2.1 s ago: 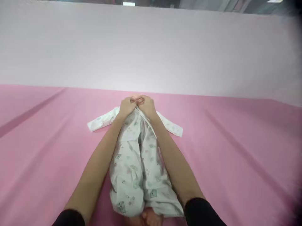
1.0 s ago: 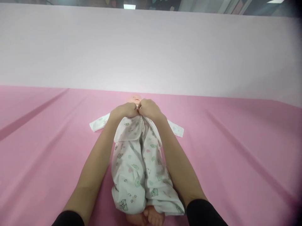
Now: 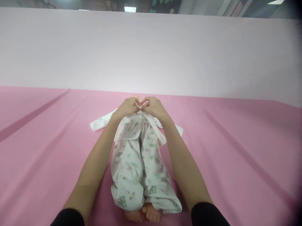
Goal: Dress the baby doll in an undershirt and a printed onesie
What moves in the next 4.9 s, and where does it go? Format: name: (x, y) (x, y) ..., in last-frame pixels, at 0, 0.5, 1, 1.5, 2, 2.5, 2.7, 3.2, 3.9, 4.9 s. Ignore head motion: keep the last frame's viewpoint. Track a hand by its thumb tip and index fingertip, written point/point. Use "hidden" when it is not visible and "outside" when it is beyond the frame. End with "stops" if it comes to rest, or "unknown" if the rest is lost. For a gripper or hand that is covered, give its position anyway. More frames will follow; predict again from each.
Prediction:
left hand: (137, 110)/(140, 109) (136, 110)/(138, 105) (136, 111)/(138, 105) (137, 109)/(138, 105) (133, 112)/(137, 106) (134, 113)/(138, 107) (134, 113)/(138, 107) (134, 112)/(139, 105) (136, 118)/(142, 114) (142, 118)/(144, 108)
right hand: (145, 110)/(140, 107) (145, 108)/(140, 103) (146, 107)/(139, 105) (142, 111)/(137, 106) (140, 111)/(138, 106) (137, 112)/(136, 106) (139, 112)/(136, 106) (141, 112)/(138, 107) (143, 120)/(144, 119) (147, 116)/(137, 109)

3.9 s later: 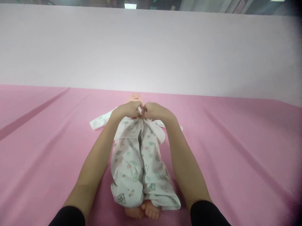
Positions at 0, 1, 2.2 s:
left hand: (136, 117)/(142, 113) (142, 117)/(143, 107) (138, 118)/(141, 109)
right hand: (143, 119)/(144, 118) (147, 115)/(137, 108) (139, 118)/(135, 109)

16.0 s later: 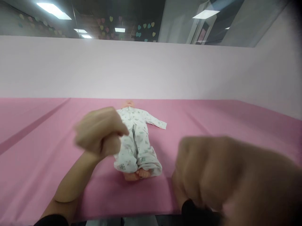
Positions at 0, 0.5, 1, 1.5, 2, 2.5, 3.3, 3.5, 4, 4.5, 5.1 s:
white printed baby onesie top: (133, 117) (130, 123) stops
left hand: (124, 130)/(124, 128) (131, 103)/(131, 104) unknown

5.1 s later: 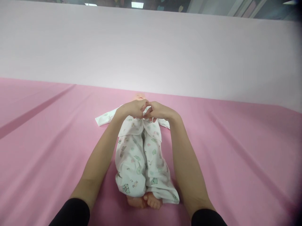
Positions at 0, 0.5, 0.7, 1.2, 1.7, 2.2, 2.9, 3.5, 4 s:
white printed baby onesie top: (141, 124) (141, 124) (140, 124) (141, 121) (140, 122) (141, 121) (141, 122) (137, 121) (138, 119)
left hand: (140, 118)/(149, 110) (140, 116)/(150, 106) (140, 116)/(149, 108) (141, 106)/(146, 100) (139, 105)/(138, 108) (145, 104)/(138, 105) (144, 105)/(144, 106) (133, 102)/(138, 100) (113, 108)/(116, 108)
right hand: (146, 118)/(143, 113) (149, 119)/(143, 112) (148, 118)/(143, 111) (147, 111)/(143, 108) (143, 107)/(142, 107) (147, 108)/(144, 107) (149, 105)/(148, 104) (157, 106)/(149, 102) (169, 115)/(169, 115)

